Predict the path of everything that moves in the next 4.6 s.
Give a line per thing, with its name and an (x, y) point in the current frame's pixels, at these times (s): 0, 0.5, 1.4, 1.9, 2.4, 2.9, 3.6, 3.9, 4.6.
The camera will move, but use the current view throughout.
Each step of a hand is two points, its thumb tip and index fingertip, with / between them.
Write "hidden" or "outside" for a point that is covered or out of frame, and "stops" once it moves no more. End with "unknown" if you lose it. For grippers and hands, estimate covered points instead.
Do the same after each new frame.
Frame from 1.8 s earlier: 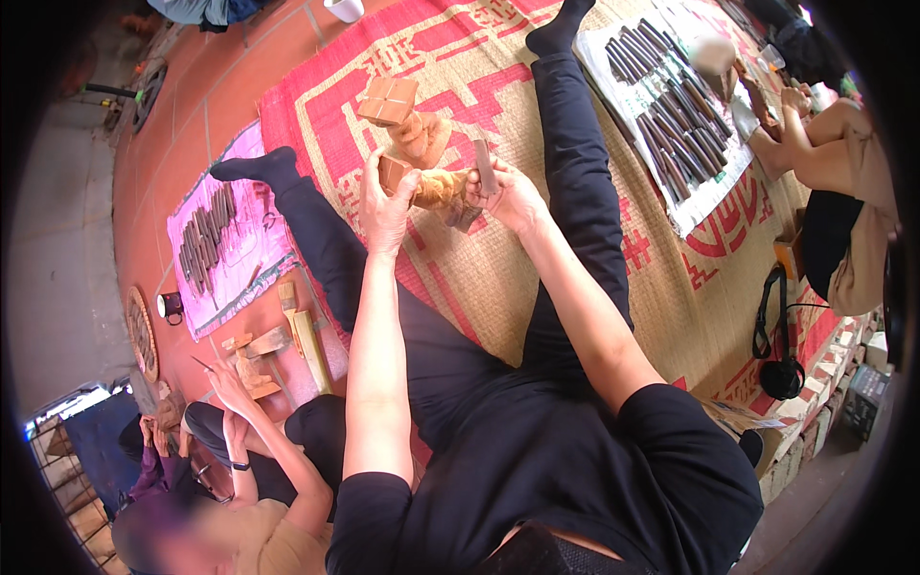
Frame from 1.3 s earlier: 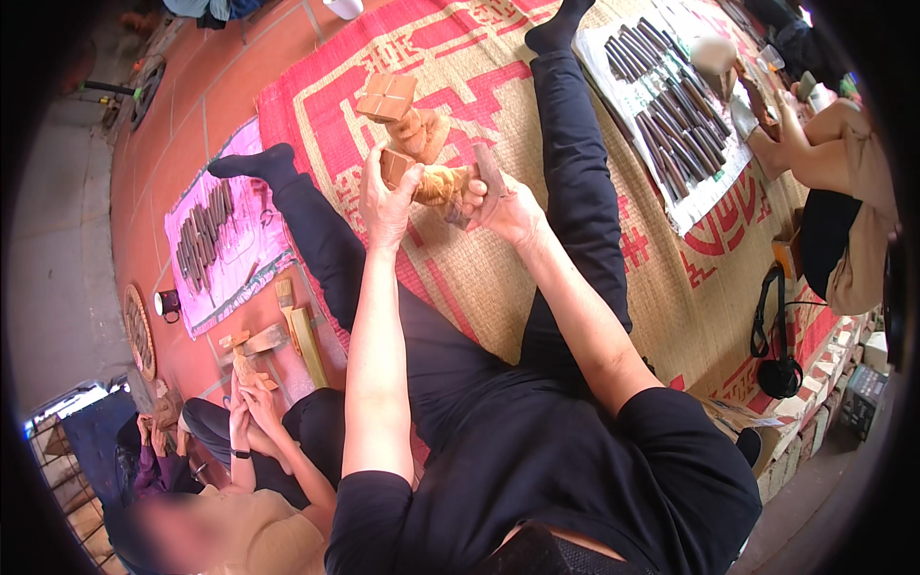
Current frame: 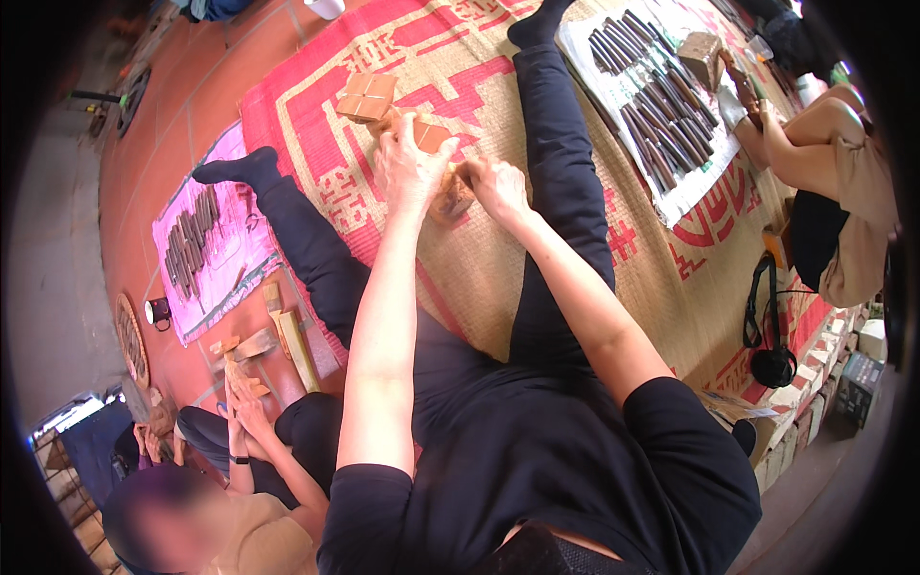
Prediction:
small folded sandpaper strip: (461, 170) (459, 182) (455, 205) (464, 189) (455, 192) (448, 211) (458, 197) stops
left hand: (456, 141)/(408, 114) (463, 160)/(427, 121) stops
right hand: (463, 172)/(460, 167) (463, 176)/(463, 173) (466, 207)/(456, 201) (466, 188)/(460, 180) (459, 189)/(453, 184) (456, 218)/(451, 211) (456, 199)/(449, 194) (462, 196)/(457, 187) (461, 201)/(457, 195)

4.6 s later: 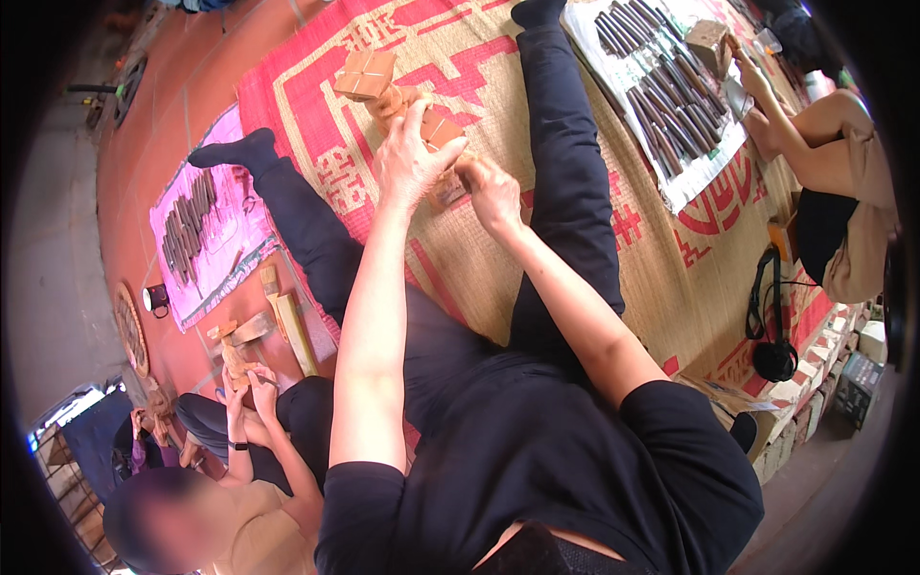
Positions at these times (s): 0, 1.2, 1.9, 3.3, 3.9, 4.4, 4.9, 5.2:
small folded sandpaper strip: (463, 177) hidden (467, 185) hidden (460, 165) (447, 182) (445, 189) (451, 174)
right hand: (462, 181)/(458, 175) (474, 158)/(468, 158) (473, 177)/(463, 175) (464, 152)/(455, 146) (467, 156)/(458, 151) (452, 174)/(453, 165) (452, 186)/(452, 185) (457, 164)/(457, 161)

